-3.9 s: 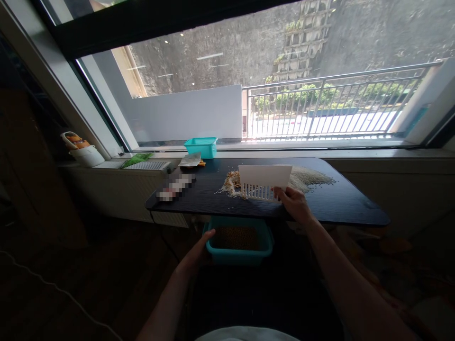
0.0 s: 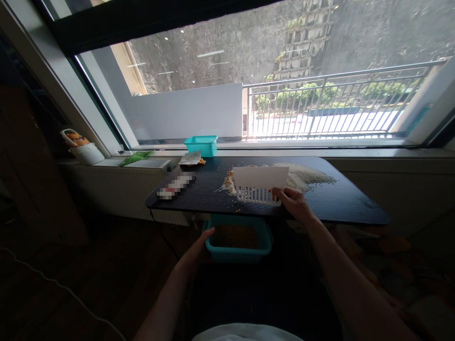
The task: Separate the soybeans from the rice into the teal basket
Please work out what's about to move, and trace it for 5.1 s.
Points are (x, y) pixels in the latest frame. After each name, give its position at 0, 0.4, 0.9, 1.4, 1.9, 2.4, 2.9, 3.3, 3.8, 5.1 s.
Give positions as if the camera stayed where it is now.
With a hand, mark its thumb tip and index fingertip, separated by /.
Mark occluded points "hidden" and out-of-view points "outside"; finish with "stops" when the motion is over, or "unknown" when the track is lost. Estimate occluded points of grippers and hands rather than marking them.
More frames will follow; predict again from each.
white slotted plastic scraper: (259, 183) (257, 185) (256, 189) (277, 175) (267, 180) (264, 179) (266, 180) (268, 182) (267, 180) (260, 183)
right hand: (272, 188)/(274, 199) (271, 192)/(273, 202) (271, 193)/(272, 201) (282, 183)/(282, 194) (272, 189)/(274, 198) (273, 188)/(274, 198) (276, 187)/(277, 197) (280, 186)/(279, 194) (279, 186)/(278, 195) (273, 188)/(276, 200)

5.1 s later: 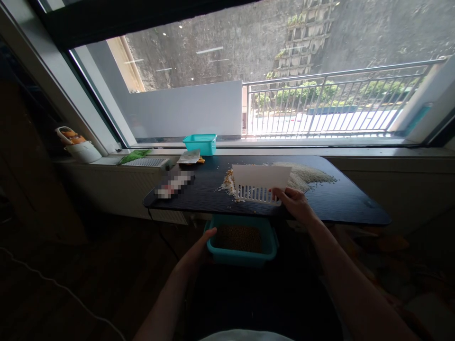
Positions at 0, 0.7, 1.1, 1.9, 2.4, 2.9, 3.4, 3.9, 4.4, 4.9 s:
white slotted plastic scraper: (260, 183) (258, 184) (260, 183) (229, 192) (266, 182) (261, 182) (259, 184) (255, 186) (252, 189) (248, 191)
teal basket with soybeans: (241, 240) (240, 239) (239, 239) (228, 237) (235, 239) stops
left hand: (215, 227)/(223, 229) (214, 228)/(222, 230) (213, 228)/(221, 230) (202, 229)/(212, 233) (209, 230)/(217, 232) stops
right hand: (273, 188)/(276, 200) (272, 189)/(274, 201) (274, 189)/(277, 201) (241, 200)/(242, 210) (272, 193)/(273, 205) (268, 190)/(269, 202) (267, 192)/(270, 204) (263, 193)/(267, 205) (262, 195)/(266, 208) (257, 199)/(259, 211)

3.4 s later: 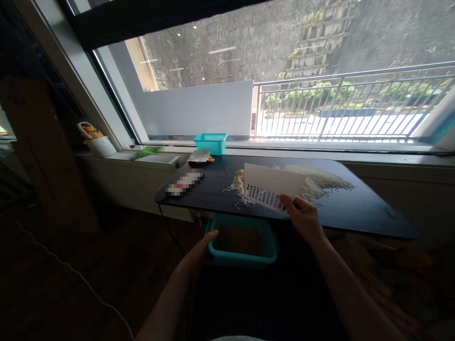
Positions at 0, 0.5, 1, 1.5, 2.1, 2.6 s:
white slotted plastic scraper: (271, 187) (266, 188) (263, 191) (258, 193) (274, 182) (266, 183)
right hand: (279, 195)/(281, 208) (275, 195)/(277, 209) (274, 198)/(277, 212) (268, 201)/(270, 214) (281, 194)/(281, 205) (274, 192)/(273, 202)

